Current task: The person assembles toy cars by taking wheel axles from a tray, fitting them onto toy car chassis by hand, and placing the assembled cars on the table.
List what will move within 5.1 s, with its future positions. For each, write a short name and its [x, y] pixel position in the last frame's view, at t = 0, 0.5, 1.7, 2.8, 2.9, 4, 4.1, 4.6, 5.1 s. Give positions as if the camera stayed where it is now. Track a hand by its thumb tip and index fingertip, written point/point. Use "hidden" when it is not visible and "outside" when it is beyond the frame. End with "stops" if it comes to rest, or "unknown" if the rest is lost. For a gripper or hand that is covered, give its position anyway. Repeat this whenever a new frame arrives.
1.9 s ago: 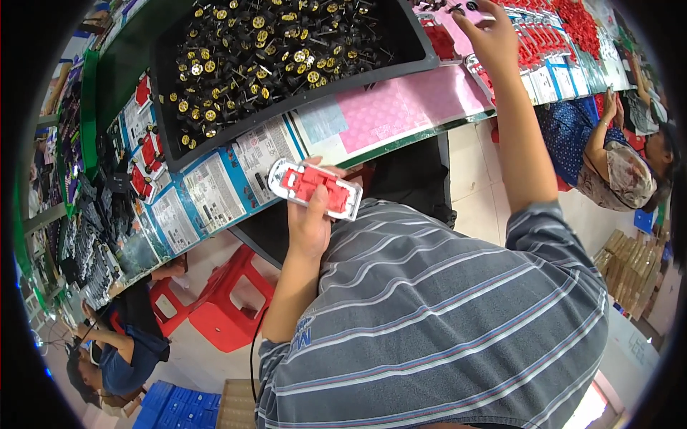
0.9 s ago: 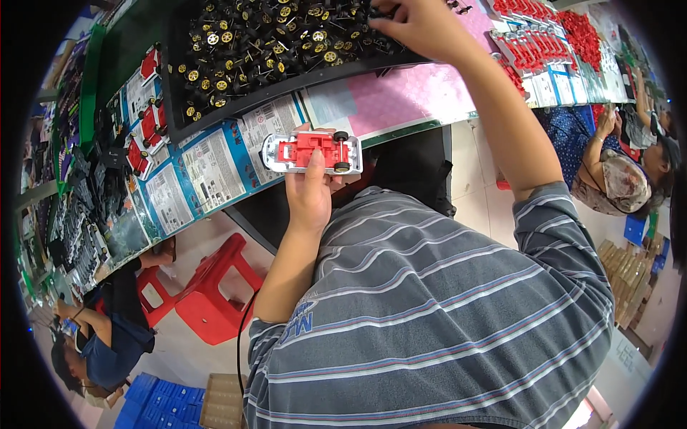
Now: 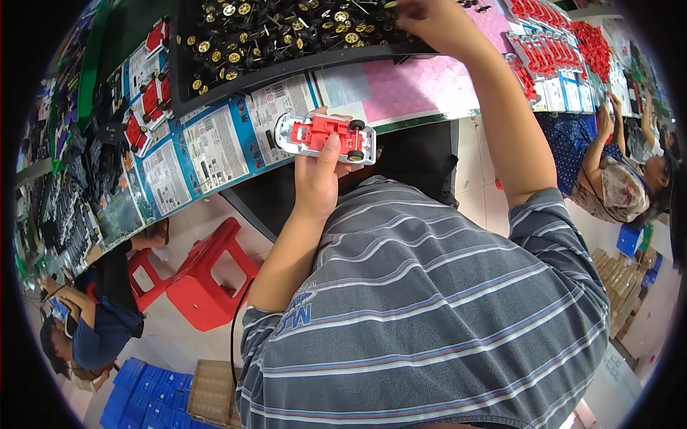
red and white toy car chassis: [324, 138] [339, 142] [227, 169] [167, 176] stops
red and white toy car chassis: [470, 32] [470, 32] [476, 36] [318, 157] [315, 158] [309, 151] [309, 147] [316, 148] [321, 153]
axle with black wheels: [356, 140] hidden [247, 183] [176, 188] stops
axle with black and gold wheels: [393, 6] [324, 131] [205, 157] [159, 159] stops
axle with black and gold wheels: hidden hidden hidden hidden hidden [400, 53] [364, 101] [347, 139] [352, 145]
left hand: [330, 136]/[326, 110] [361, 147]/[353, 113] [213, 166]/[211, 149] [324, 158]/[330, 131] [320, 157]/[328, 131] [313, 153]/[320, 128] [315, 149]/[315, 123] [334, 154]/[320, 118] [341, 167]/[322, 123]
right hand: [406, 23]/[404, 13] [333, 122]/[337, 113] [474, 50]/[482, 30] [405, 62]/[406, 45] [401, 33]/[401, 21] [409, 60]/[408, 57] [380, 120]/[381, 108] [363, 159]/[352, 129] [367, 171]/[350, 122]

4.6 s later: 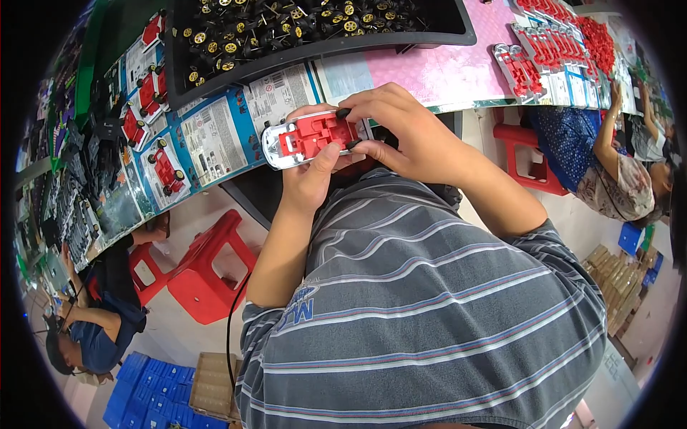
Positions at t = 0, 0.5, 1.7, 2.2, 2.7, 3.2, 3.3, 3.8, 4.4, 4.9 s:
red and white toy car chassis: [316, 138] [321, 143] [334, 141] [342, 138] [352, 128] [333, 135] [339, 125] [335, 129] [152, 203] [156, 186]
axle with black and gold wheels: [349, 129] [353, 135] [300, 143] [309, 140] [321, 125] [302, 136] [306, 125] [301, 130] [126, 204] [142, 175]
axle with black wheels: hidden hidden hidden hidden outside [495, 12] [444, 68] [368, 126] [166, 202] [166, 197]
left hand: [335, 145]/[321, 108] [342, 158]/[322, 112] [349, 152]/[339, 116] [359, 147]/[346, 114] [368, 137]/[361, 106] [345, 140]/[346, 113] [352, 131]/[349, 103] [346, 135]/[342, 101] [130, 212]/[135, 196] [139, 183]/[143, 177]
right hand: [365, 149]/[353, 119] [370, 162]/[352, 111] [486, 31]/[486, 30] [469, 0]/outside outside [483, 19]/[493, 10] [440, 87]/[451, 53] [380, 152]/[368, 99] [484, 69]/[485, 60] [503, 93]/[517, 72]

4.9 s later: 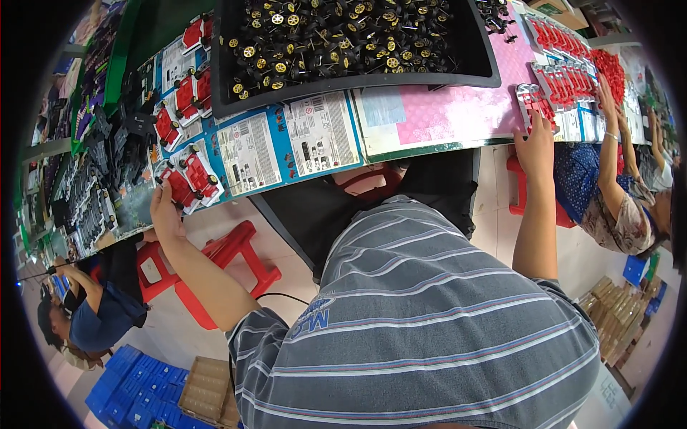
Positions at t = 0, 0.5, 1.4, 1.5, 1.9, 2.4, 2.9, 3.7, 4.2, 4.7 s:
red and white toy car chassis: [529, 107] [535, 108] [323, 156] [322, 156] [313, 161] [313, 160] [320, 152] [364, 161] [362, 169] [354, 171]
axle with black and gold wheels: hidden hidden hidden hidden hidden hidden [383, 83] [387, 150] [384, 159] [377, 163]
left hand: [163, 182]/[167, 177] [184, 180]/[176, 179] [328, 148]/[325, 133] [329, 150]/[325, 135] [323, 158]/[323, 136] [325, 157]/[324, 135] [324, 154]/[325, 131] [356, 174]/[344, 129] [362, 184]/[350, 140] [359, 189]/[345, 139]
right hand: [520, 130]/[534, 110] [529, 128]/[536, 116] [362, 58]/[353, 44] [321, 30]/[316, 22] [292, 33]/[299, 10] [299, 30]/outside [389, 107]/[392, 63] [402, 172]/[391, 127] [399, 180]/[386, 141] [395, 185]/[381, 144]

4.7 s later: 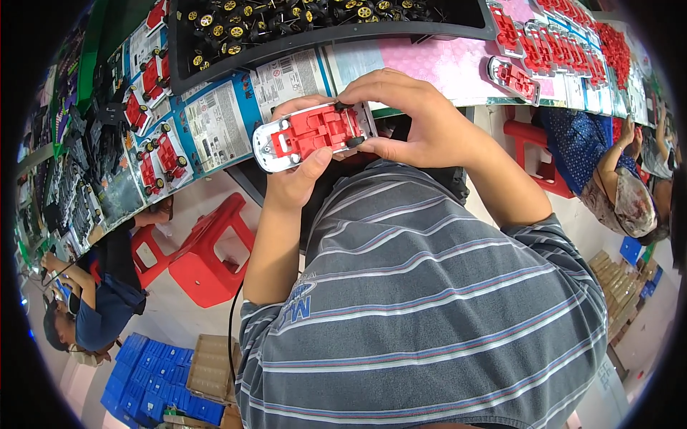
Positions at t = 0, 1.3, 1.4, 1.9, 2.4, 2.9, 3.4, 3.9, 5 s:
axle with black and gold wheels: [348, 124] [367, 91] [375, 88] hidden hidden hidden hidden hidden [382, 108]
left hand: [328, 154]/[313, 100] [312, 129]/[309, 102] [310, 130]/[308, 101] [344, 144]/[333, 113] [340, 138]/[334, 107] [342, 142]/[334, 111] [342, 141]/[333, 110] [346, 140]/[340, 114] [331, 128]/[334, 106]
right hand: [371, 147]/[350, 103] [380, 105]/[371, 59] [393, 97]/[365, 76] [355, 132]/[357, 135] [363, 137]/[358, 140] [365, 141]/[360, 140] [365, 147]/[356, 140] [368, 151]/[359, 141] [386, 110]/[370, 91]

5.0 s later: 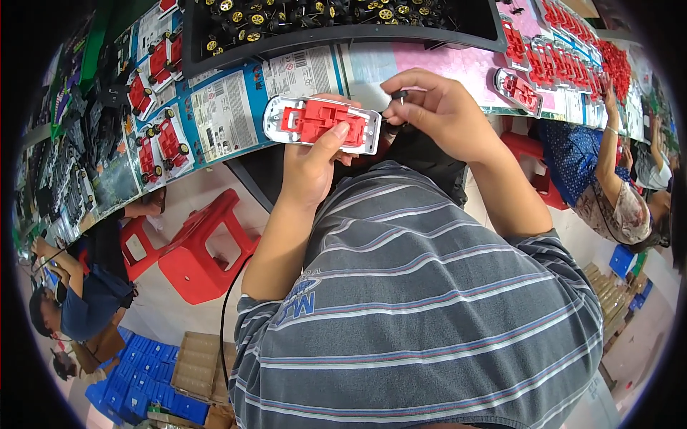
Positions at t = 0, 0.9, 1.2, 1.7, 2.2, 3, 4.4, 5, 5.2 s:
red and white toy car chassis: [322, 124] [347, 133] [350, 123] [385, 137] [397, 124] [356, 108] [186, 149] [118, 69] [143, 34]
axle with black and gold wheels: [395, 109] [317, 119] [307, 113] [330, 112] [346, 100] [313, 103] [168, 129] [109, 59] [136, 25]
axle with black wheels: hidden hidden hidden hidden outside [387, 118] [213, 162] [129, 77] [150, 42]
left hand: [346, 124]/[348, 104] [367, 136]/[370, 117] [352, 127]/[354, 103] [371, 149]/[387, 120] [384, 139]/[400, 113] [367, 114]/[364, 88] [193, 150]/[181, 132] [113, 66]/[117, 63] [138, 29]/[141, 30]
right hand: [398, 112]/[384, 92] [397, 87]/[400, 79] [514, 20]/[515, 23] outside outside [377, 159]/[401, 118] [430, 77]/[435, 70] stops

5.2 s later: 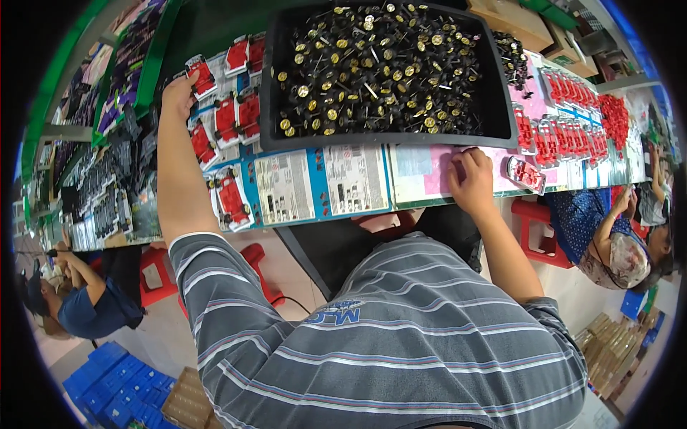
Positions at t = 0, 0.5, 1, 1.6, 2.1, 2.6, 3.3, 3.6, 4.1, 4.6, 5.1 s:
red and white toy car chassis: [201, 78] [208, 68] [216, 71] stops
red and white toy car chassis: [526, 174] [526, 174] [525, 172] [440, 216] [415, 213] [400, 205] [402, 207] [395, 206] stops
axle with black and gold wheels: hidden hidden hidden hidden hidden [481, 112] [476, 107] [480, 120] [482, 103] [422, 206] [421, 211]
left hand: [196, 71]/[198, 73] [201, 68]/[195, 77] [239, 161]/[237, 161] [457, 238]/[449, 191] [419, 228]/[420, 193] [407, 210]/[407, 188] [413, 213]/[411, 191] [407, 208]/[403, 190] [399, 209]/[397, 192] [405, 205]/[399, 190] [406, 208]/[398, 190]
right hand: [453, 170]/[458, 161] [456, 172]/[459, 164] [517, 186]/[531, 166] [474, 224]/[484, 200] [474, 98]/[475, 101] [485, 104]/[487, 97] [487, 116]/[484, 111] [493, 126]/[484, 118] [485, 114]/[490, 111] [428, 226]/[433, 214] [426, 235]/[431, 216]

